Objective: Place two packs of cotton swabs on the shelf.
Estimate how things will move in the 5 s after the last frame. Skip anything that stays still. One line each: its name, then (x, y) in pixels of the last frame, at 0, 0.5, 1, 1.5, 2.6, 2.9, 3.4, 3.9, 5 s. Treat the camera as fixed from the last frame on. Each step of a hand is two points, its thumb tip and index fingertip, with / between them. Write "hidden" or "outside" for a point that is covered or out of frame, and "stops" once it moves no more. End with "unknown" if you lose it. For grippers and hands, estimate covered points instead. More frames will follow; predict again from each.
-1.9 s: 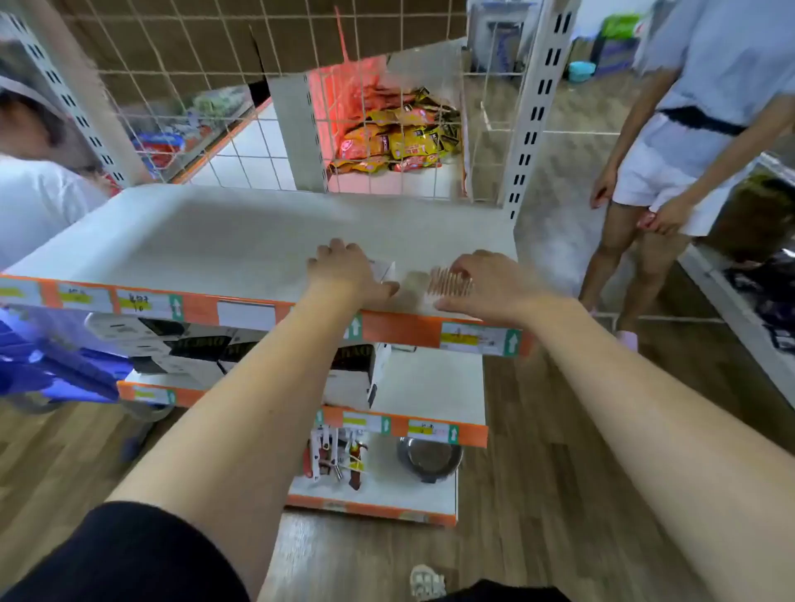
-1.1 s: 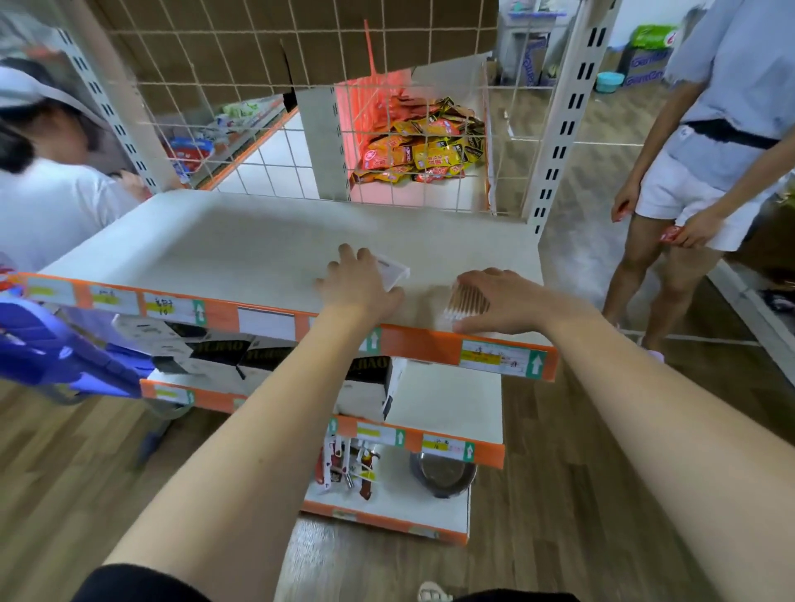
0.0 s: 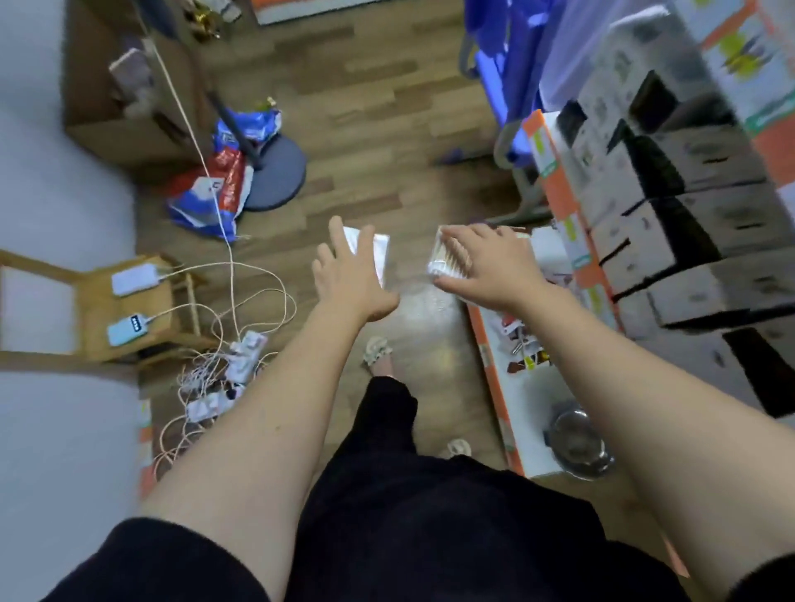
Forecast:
cotton swab pack with white and pink label: (366, 254) (326, 108) outside outside outside outside outside outside outside
clear pack of wooden cotton swabs: (448, 254) (395, 116) outside outside outside outside outside outside outside
left hand: (390, 293)/(369, 229) (312, 130)/(316, 84) (333, 21)/outside outside outside outside outside outside outside
right hand: (432, 276)/(443, 225) (384, 133)/(392, 94) (377, 2)/outside outside outside outside outside outside outside

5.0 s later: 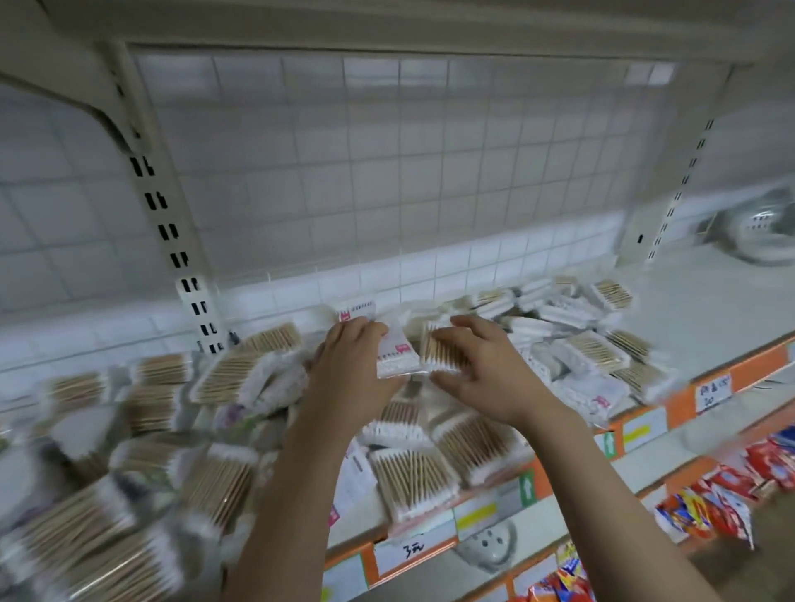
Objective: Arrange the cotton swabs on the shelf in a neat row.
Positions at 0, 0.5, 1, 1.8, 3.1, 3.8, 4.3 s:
cotton swab pack with white and pink label: (393, 353) (445, 338) (490, 335) (533, 309) (603, 271) (595, 277) (552, 285)
clear pack of wooden cotton swabs: (441, 348) (494, 328) (536, 331) (571, 303) (634, 275) (629, 288) (588, 302)
left hand: (411, 368)/(388, 319) (464, 344)/(433, 309) (496, 358)/(481, 320) (520, 328)/(533, 304) (607, 282)/(607, 256) (597, 276)/(580, 241) (565, 291)/(528, 279)
right hand: (430, 372)/(431, 323) (495, 344)/(483, 301) (559, 359)/(528, 308) (593, 314)/(568, 282) (657, 276)/(636, 261) (649, 288)/(635, 275) (612, 304)/(599, 289)

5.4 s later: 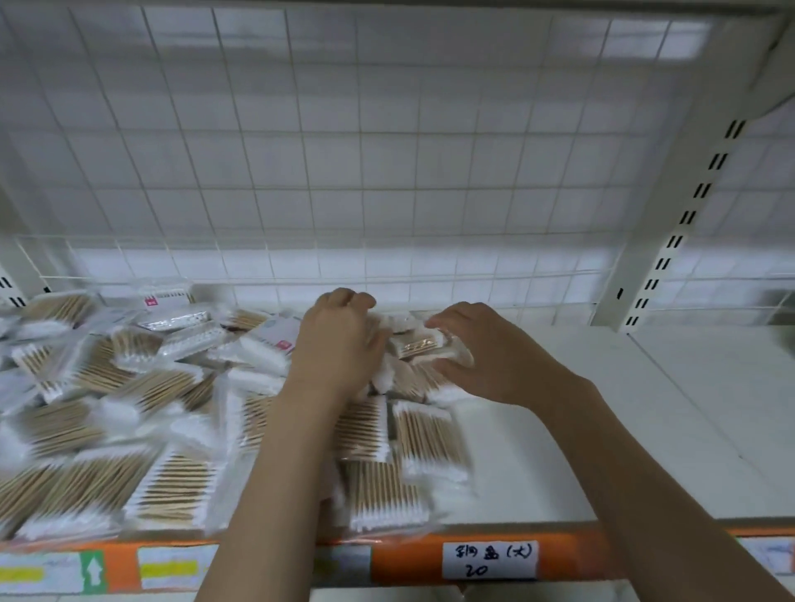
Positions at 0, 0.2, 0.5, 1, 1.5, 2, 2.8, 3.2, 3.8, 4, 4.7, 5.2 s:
clear pack of wooden cotton swabs: (494, 359) (494, 358) (492, 360) (513, 352) (580, 359) (606, 325) (599, 322) (587, 312) (580, 312) (586, 311) (599, 299) hidden
clear pack of wooden cotton swabs: (425, 379) (425, 379) (425, 379) (442, 371) (442, 371) (480, 369) (507, 359) (505, 363) (511, 362) (521, 357) (584, 324) (586, 322)
left hand: (386, 322)/(369, 301) (432, 342)/(421, 315) (442, 358)/(422, 336) (491, 392)/(458, 339) (489, 382)/(465, 363) (533, 348)/(528, 332) (545, 368)/(538, 334) (544, 361)/(536, 330) (548, 360)/(539, 326) (552, 358)/(543, 319) (592, 314)/(581, 289) (602, 320)/(580, 278)
right hand: (431, 358)/(422, 319) (482, 372)/(469, 328) (482, 394)/(473, 335) (536, 358)/(511, 338) (594, 370)/(573, 348) (623, 329)/(612, 297) (614, 305)/(604, 289) (604, 299)/(592, 285) (598, 306)/(585, 282) (605, 302)/(586, 281) (626, 281)/(597, 286) (633, 286)/(604, 289)

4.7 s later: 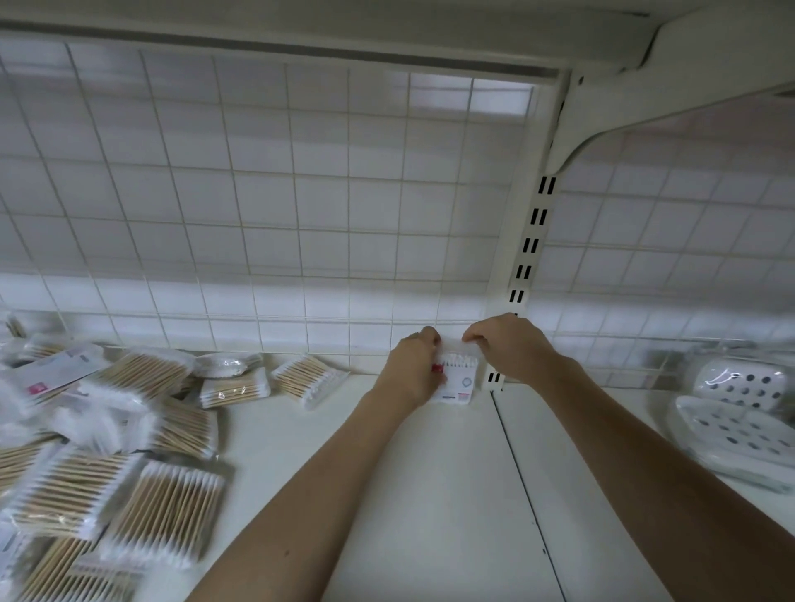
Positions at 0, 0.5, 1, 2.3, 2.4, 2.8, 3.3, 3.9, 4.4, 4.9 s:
clear pack of wooden cotton swabs: (235, 389) (235, 389) (235, 389) (235, 389) (235, 389) (235, 389) (235, 389) (243, 388) (249, 387) (257, 388)
left hand: (439, 368)/(434, 340) (451, 374)/(439, 328) (428, 386)/(437, 326) (439, 371)/(424, 324) (439, 373)/(421, 324) (441, 371)/(420, 327) (450, 380)/(427, 328) (309, 383)/(305, 357) (251, 403)/(243, 348) (257, 402)/(257, 378)
right hand: (484, 334)/(461, 337) (483, 339)/(463, 340) (485, 347)/(462, 337) (465, 357)/(459, 329) (469, 354)/(463, 330) (467, 353)/(460, 325) (467, 357)/(462, 317) (351, 380)/(341, 360) (335, 386)/(285, 358) (320, 402)/(307, 376)

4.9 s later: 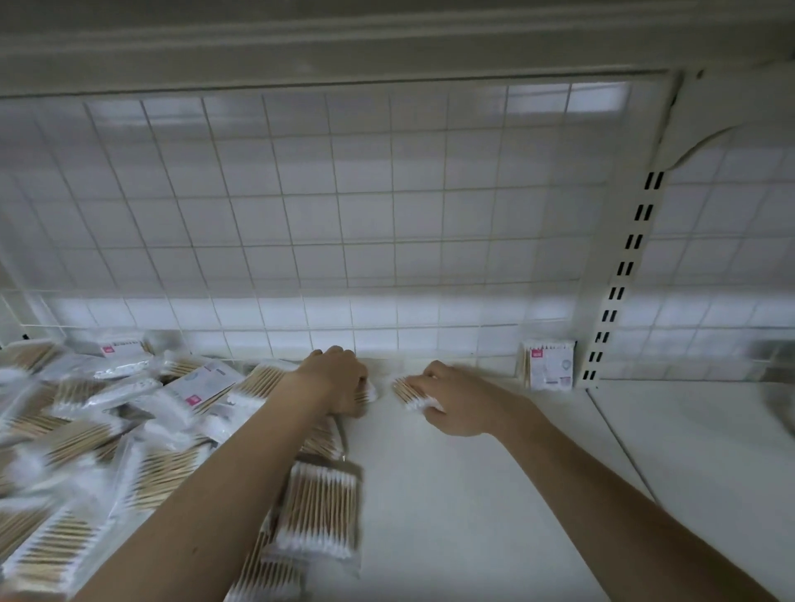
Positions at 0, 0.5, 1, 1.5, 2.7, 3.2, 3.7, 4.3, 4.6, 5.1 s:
clear pack of wooden cotton swabs: (361, 392) (401, 370) (465, 390) (474, 410) (509, 402) (579, 393) (577, 394) (568, 387) stops
clear pack of wooden cotton swabs: (415, 393) (456, 372) (560, 404) (567, 407) (573, 382) hidden hidden hidden hidden hidden
clear pack of wooden cotton swabs: (262, 385) (262, 385) (262, 385) (262, 385) (262, 385) (262, 385) (262, 385) (262, 385) (262, 385) (287, 383)
left hand: (367, 405)/(360, 383) (400, 369)/(403, 362) (465, 383)/(463, 371) (461, 403)/(466, 410) (518, 365)/(518, 362) (579, 398)/(572, 385) (563, 391)/(572, 360) (462, 388)/(459, 345) (350, 410)/(349, 366) (277, 434)/(301, 371)
right hand: (426, 404)/(407, 380) (467, 389)/(454, 362) (560, 375)/(568, 396) (556, 401)/(545, 359) (570, 366)/(552, 332) (614, 381)/(586, 355) (589, 403)/(594, 349) (555, 393)/(568, 333) (441, 414)/(441, 368) (345, 444)/(337, 410)

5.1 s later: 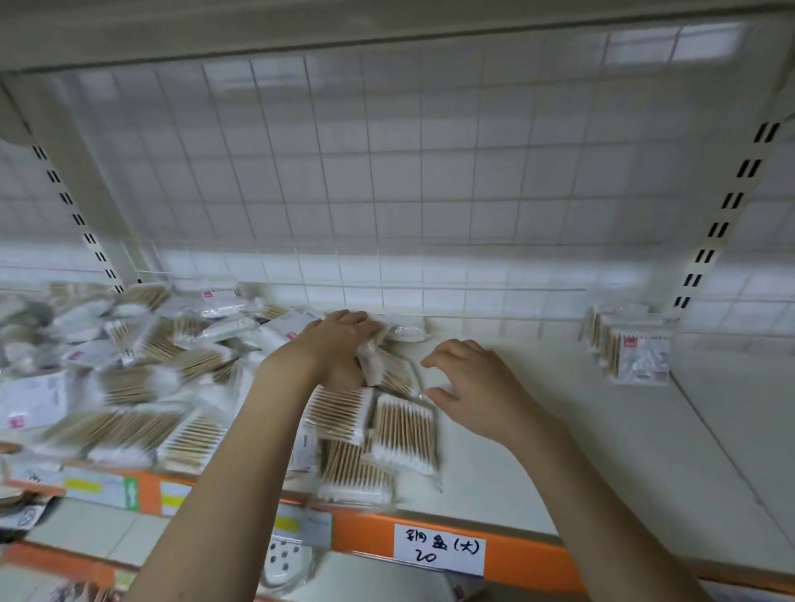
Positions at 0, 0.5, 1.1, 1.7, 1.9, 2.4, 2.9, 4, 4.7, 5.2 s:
clear pack of wooden cotton swabs: (366, 330) (362, 314) (338, 326) (432, 319) (469, 333) (527, 349) (527, 355) (654, 382) (663, 383) (663, 387)
clear pack of wooden cotton swabs: (394, 372) (394, 372) (380, 358) (553, 343) (618, 365) (654, 385) (650, 371) (664, 347) stops
left hand: (364, 369)/(382, 318) (343, 310)/(357, 287) (309, 330)/(319, 289) (422, 309)/(427, 288) (460, 311)/(466, 295) (517, 324)/(530, 312) (516, 331)/(527, 319) (648, 350)/(655, 335) (653, 359)/(641, 363) (622, 352)/(613, 325)
right hand: (426, 381)/(416, 353) (415, 375)/(403, 338) (385, 380)/(378, 353) (562, 358)/(539, 328) (634, 374)/(613, 352) (669, 402)/(658, 368) (684, 369)/(666, 339) (717, 375)/(717, 332) (721, 393)/(719, 350) (711, 391)/(712, 347)

